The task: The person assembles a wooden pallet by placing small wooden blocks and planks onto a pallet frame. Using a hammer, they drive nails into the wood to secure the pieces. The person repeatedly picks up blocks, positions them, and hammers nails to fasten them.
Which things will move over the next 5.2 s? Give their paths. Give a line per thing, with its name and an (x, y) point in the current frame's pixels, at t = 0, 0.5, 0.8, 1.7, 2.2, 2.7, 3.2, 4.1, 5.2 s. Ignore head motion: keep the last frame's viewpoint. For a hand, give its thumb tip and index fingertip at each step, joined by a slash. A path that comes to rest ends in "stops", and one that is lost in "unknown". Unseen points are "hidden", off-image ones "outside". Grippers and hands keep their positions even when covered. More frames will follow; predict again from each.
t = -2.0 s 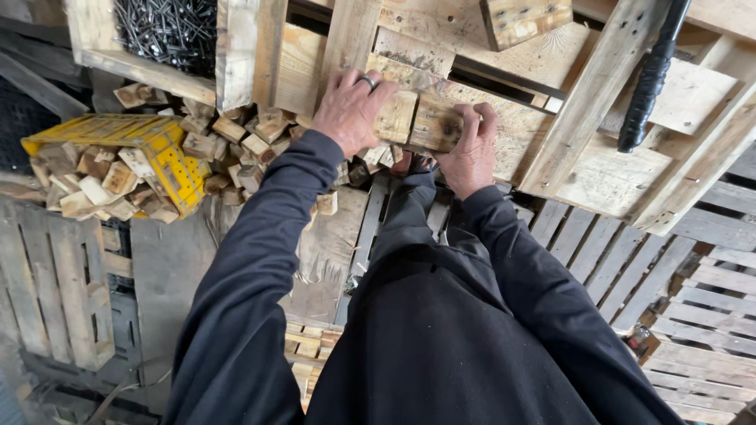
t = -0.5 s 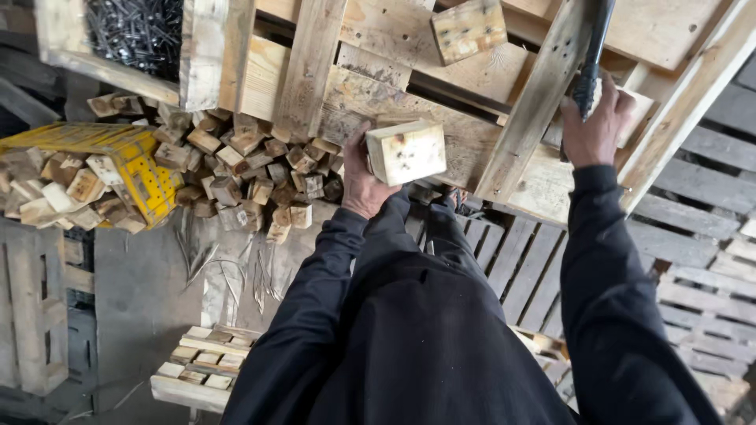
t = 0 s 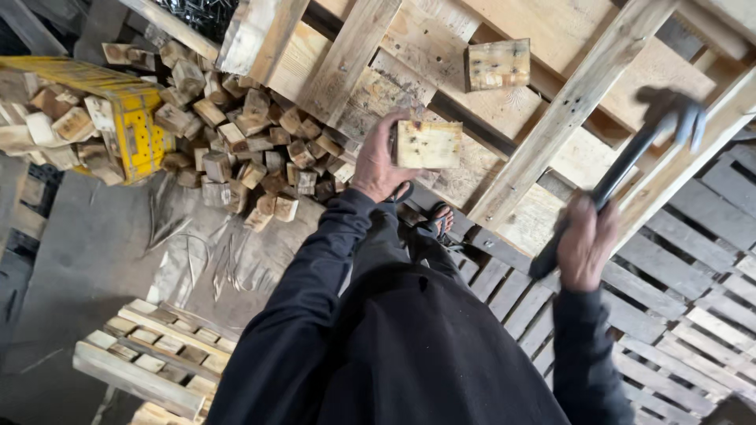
claw hammer with black grip: (620, 171) (604, 249) (468, 179) (459, 197) (456, 186) (526, 155) (593, 174) (585, 202) (585, 202)
pale wooden block: (428, 144) (434, 139) (436, 137) (438, 132) (439, 134) (436, 140) (357, 128) (360, 149) (346, 144)
brown wooden block: (421, 145) (421, 145) (421, 145) (421, 145) (421, 145) (421, 145) (421, 145) (430, 177) (462, 206)
wooden block with nail marks: (497, 64) (497, 64) (497, 64) (497, 64) (497, 64) (497, 64) (497, 64) (497, 64) (649, 233)
left hand: (421, 173)/(401, 116) (429, 167)/(413, 116) (433, 166)/(416, 111) (432, 165)/(416, 98) (433, 168)/(418, 103) (434, 170)/(412, 105) (346, 157)/(339, 91) (347, 162)/(363, 121) (466, 247)/(482, 182)
right hand: (587, 202)/(576, 209) (523, 282)/(511, 269) (481, 202)/(481, 213) (474, 223)/(478, 225) (464, 213)/(468, 229) (520, 188)/(511, 197) (576, 199)/(592, 198) (435, 206)/(446, 167) (601, 253)/(659, 239)

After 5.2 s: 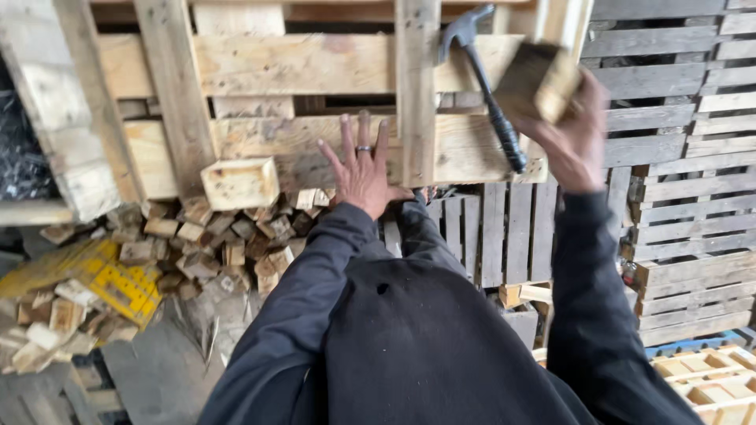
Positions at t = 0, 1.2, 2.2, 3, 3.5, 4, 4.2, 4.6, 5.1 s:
claw hammer with black grip: (484, 85) (409, 16) (392, 24) stops
brown wooden block: (380, 163) hidden (358, 160) hidden hidden hidden hidden hidden hidden
wooden block with nail marks: (539, 83) (498, 157) (498, 153) hidden hidden hidden hidden hidden hidden
pale plank with gray stain: hidden hidden outside (392, 150) (395, 149) (385, 165) (384, 172) (385, 179) (397, 183)
left hand: (413, 195)/(385, 127) (424, 50)/(417, 19) (459, 57)/(452, 47) (276, 196)/(269, 190) (285, 164)/(208, 169) (301, 208)/(252, 200) (384, 228)/(371, 205) (491, 208)/(511, 139) (473, 209)/(494, 149)
right hand: (521, 125)/(573, 70) (497, 185)/(510, 132) outside (429, 188)/(424, 134) (431, 185)/(427, 132) (417, 194)/(426, 148) (469, 218)/(498, 195) (488, 202)/(529, 166) (477, 192)/(492, 154)

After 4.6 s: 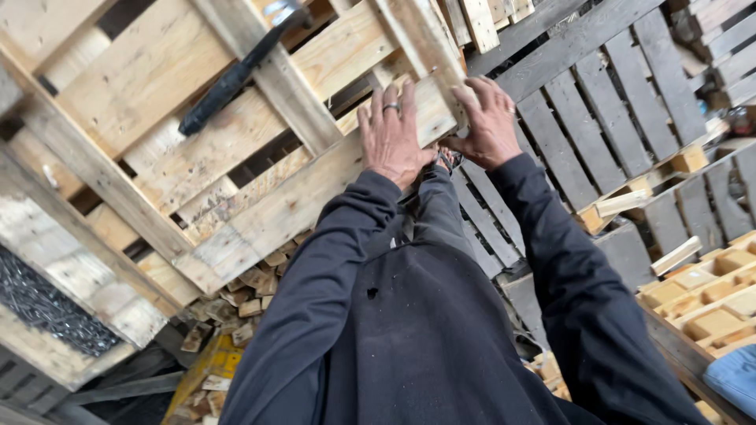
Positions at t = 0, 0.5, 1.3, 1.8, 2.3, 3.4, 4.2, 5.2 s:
pale plank with gray stain: (319, 189) (327, 189) (328, 197) (326, 197) (323, 191) (309, 184) (318, 154) (302, 162)
left hand: (437, 155)/(403, 81) (422, 166)/(396, 101) (429, 169)/(396, 110) (422, 172)/(399, 109) (425, 167)/(397, 103) (408, 162)/(389, 121) (363, 156)/(333, 135) (70, 314)/(54, 316)
right hand: (443, 147)/(456, 89) (431, 144)/(416, 102) (427, 136)/(411, 110) (437, 150)/(412, 111) (440, 145)/(413, 99) (445, 134)/(448, 126) (443, 109)/(448, 88) (98, 277)/(54, 265)

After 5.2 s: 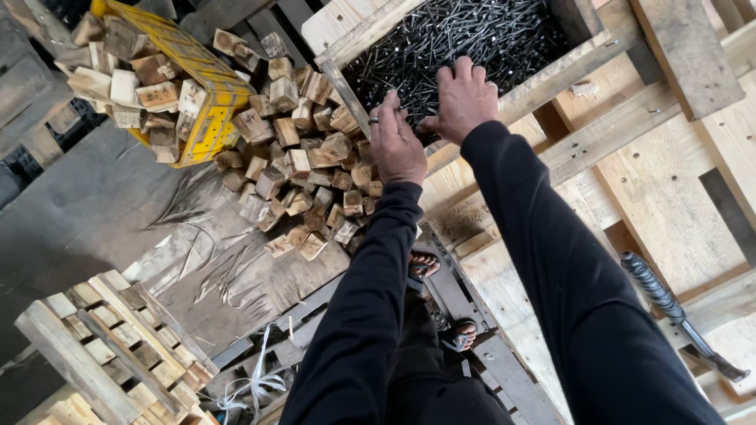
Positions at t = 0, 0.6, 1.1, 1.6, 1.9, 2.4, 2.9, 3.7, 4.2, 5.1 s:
claw hammer with black grip: (679, 316) (679, 316) (679, 316) (679, 316) (679, 316) (679, 316) (679, 316) (679, 316) (652, 324) outside
handful of nails: hidden hidden hidden (429, 54) (391, 74) (390, 94) (415, 116) (617, 371) (582, 353) outside
left hand: (397, 109)/(393, 87) (398, 62)/(402, 50) (409, 46)/(413, 44) (400, 35)/(419, 38) (375, 36)/(390, 26) (373, 64)/(388, 74) (385, 80)/(410, 95) (620, 369)/(619, 369) (589, 341)/(602, 348) outside
right hand: (423, 127)/(445, 84) (425, 122)/(437, 86) (437, 86)/(442, 86) (457, 56)/(447, 35) (457, 56)/(452, 40) (427, 86)/(434, 86) (474, 104)/(471, 103) (623, 386)/(628, 386) (662, 305)/(621, 286) outside

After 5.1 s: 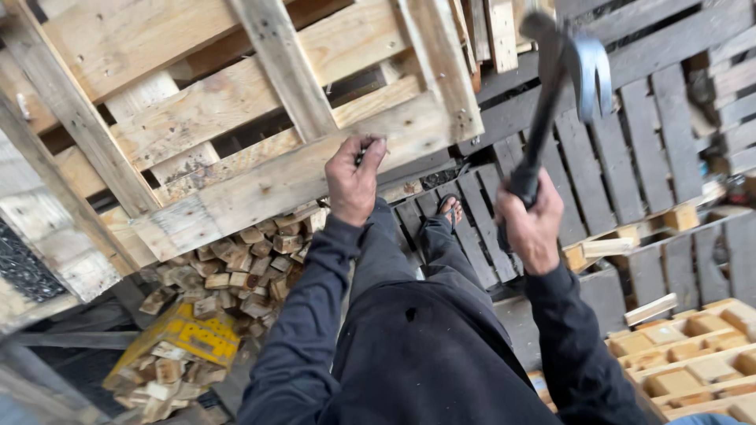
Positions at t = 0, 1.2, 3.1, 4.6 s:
claw hammer with black grip: (543, 124) (509, 189) (484, 172) (486, 183)
handful of nails: (363, 151) (422, 125) (379, 87) hidden
left hand: (379, 146)/(381, 143) (434, 121)/(430, 120) (383, 88)/(378, 77) (416, 133)/(412, 128)
right hand: (501, 194)/(508, 184) (489, 241)/(487, 242) (497, 202)/(504, 209) (487, 227)/(488, 231)

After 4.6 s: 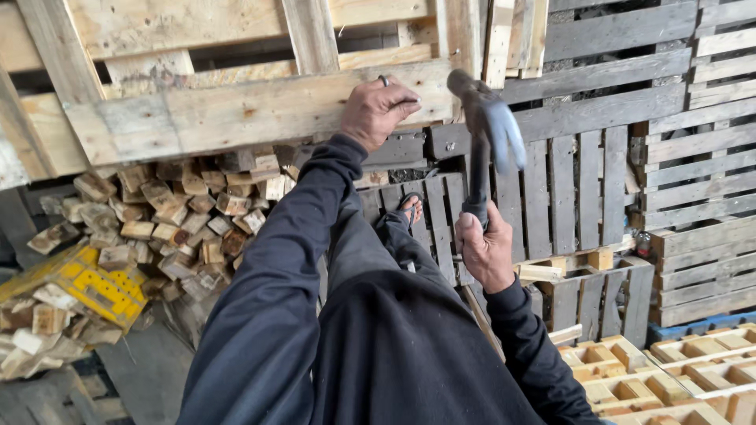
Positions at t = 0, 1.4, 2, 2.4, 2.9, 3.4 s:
claw hammer with black grip: (478, 165) (455, 214) (456, 191) (647, 238) (604, 286) (678, 294)
left hand: (418, 108)/(415, 102) (397, 45)/(390, 37) (397, 38)/(386, 40) (368, 18)/(362, 38) (374, 19)/(359, 25) (361, 19)/(358, 16)
right hand: (466, 212)/(463, 218) (476, 247)/(490, 237) (502, 209)/(517, 190) (561, 244)/(540, 222) (621, 279)/(576, 229) (736, 250)/(712, 225)

